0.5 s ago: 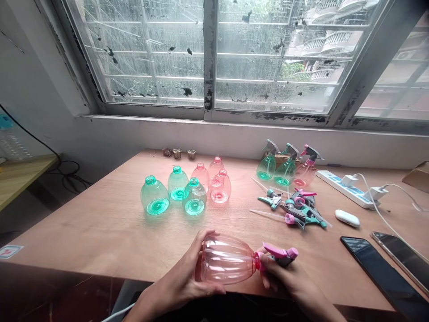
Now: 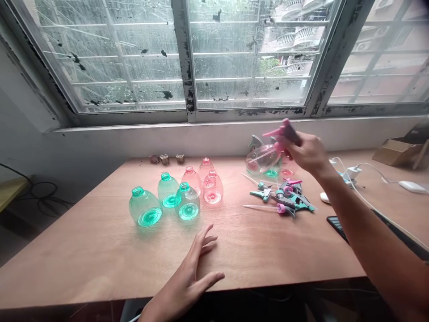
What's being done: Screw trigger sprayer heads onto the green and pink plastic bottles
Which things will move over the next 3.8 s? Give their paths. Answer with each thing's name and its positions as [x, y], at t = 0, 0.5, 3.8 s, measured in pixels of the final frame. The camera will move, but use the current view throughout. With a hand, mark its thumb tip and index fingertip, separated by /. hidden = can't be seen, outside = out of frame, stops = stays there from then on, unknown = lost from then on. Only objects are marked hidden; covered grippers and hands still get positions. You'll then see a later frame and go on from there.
pink plastic bottle: [261, 158] [264, 167] [262, 170]
pink and grey trigger sprayer: [286, 134] [264, 145] [265, 150]
green plastic bottle: [145, 208] [145, 208] [219, 246]
left hand: [220, 273]/[210, 226] [220, 275]/[220, 235] unknown
right hand: [275, 141]/[278, 151] [261, 150]/[270, 154] [228, 250]/[233, 226]

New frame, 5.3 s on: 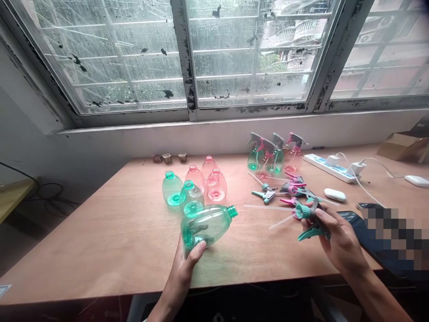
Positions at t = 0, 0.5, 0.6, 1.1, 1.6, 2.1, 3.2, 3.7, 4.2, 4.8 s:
green plastic bottle: [206, 226] [223, 232] [227, 235] [237, 240] [235, 243] stops
teal and grey trigger sprayer: [312, 220] [273, 240] [275, 241] [276, 246] [278, 250] stops
left hand: [201, 235]/[200, 220] [220, 248]/[206, 216] [225, 255]/[208, 218] [235, 270]/[213, 217] [230, 271]/[213, 216] [227, 268]/[214, 217] [228, 270]/[214, 219] [234, 277]/[213, 220] [233, 281]/[211, 220] [229, 270]/[212, 220]
right hand: [314, 207]/[306, 206] [263, 238]/[257, 226] [264, 238]/[259, 229] [264, 243]/[262, 236] [263, 250]/[262, 242] [264, 246]/[262, 239] [265, 248]/[262, 242] stops

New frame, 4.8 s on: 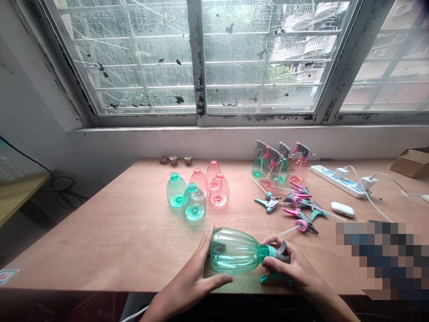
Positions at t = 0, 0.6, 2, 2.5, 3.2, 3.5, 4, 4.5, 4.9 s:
left hand: [227, 278]/[212, 225] [225, 273]/[213, 224] [230, 279]/[215, 221] [228, 276]/[215, 220] [230, 280]/[213, 222] [226, 275]/[215, 222] [228, 277]/[214, 224] [232, 286]/[215, 222] [224, 275]/[216, 225]

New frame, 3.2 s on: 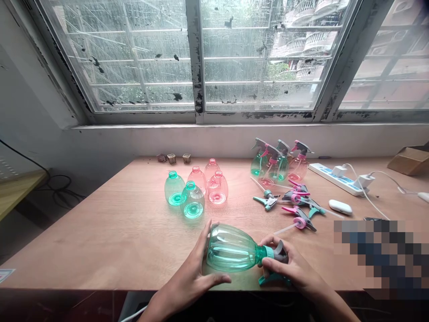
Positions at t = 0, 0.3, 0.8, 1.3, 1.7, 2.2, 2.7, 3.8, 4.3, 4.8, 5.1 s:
left hand: [229, 278]/[212, 220] [225, 273]/[214, 220] [226, 274]/[213, 223] [230, 283]/[214, 220] [223, 273]/[215, 223] [225, 274]/[215, 222] [226, 270]/[215, 222] [226, 274]/[213, 222] [228, 276]/[213, 221] [227, 275]/[213, 221] [222, 268]/[214, 221]

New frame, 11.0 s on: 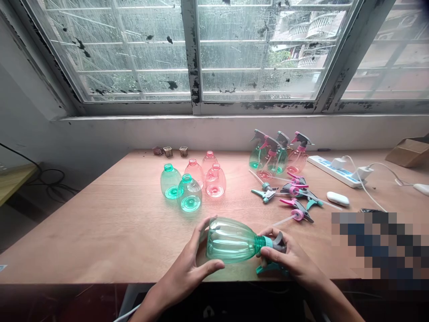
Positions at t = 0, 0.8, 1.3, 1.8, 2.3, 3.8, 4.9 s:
green plastic bottle: [233, 241] [233, 235] [234, 231] [234, 232] [236, 230] [208, 175] [189, 201]
teal and grey trigger sprayer: [276, 249] [275, 247] [275, 248] [276, 247] [277, 244] [258, 210] [250, 210]
left hand: [223, 262]/[214, 216] [220, 256]/[213, 215] [216, 251]/[214, 219] [210, 247]/[208, 223] [210, 245]/[217, 223] [175, 206]/[163, 162] [160, 180]/[172, 168]
right hand: [260, 249]/[259, 242] [261, 246]/[259, 241] [261, 244]/[261, 242] [260, 241]/[259, 241] [264, 240]/[264, 242] [249, 188]/[243, 198] [233, 202]/[230, 210]

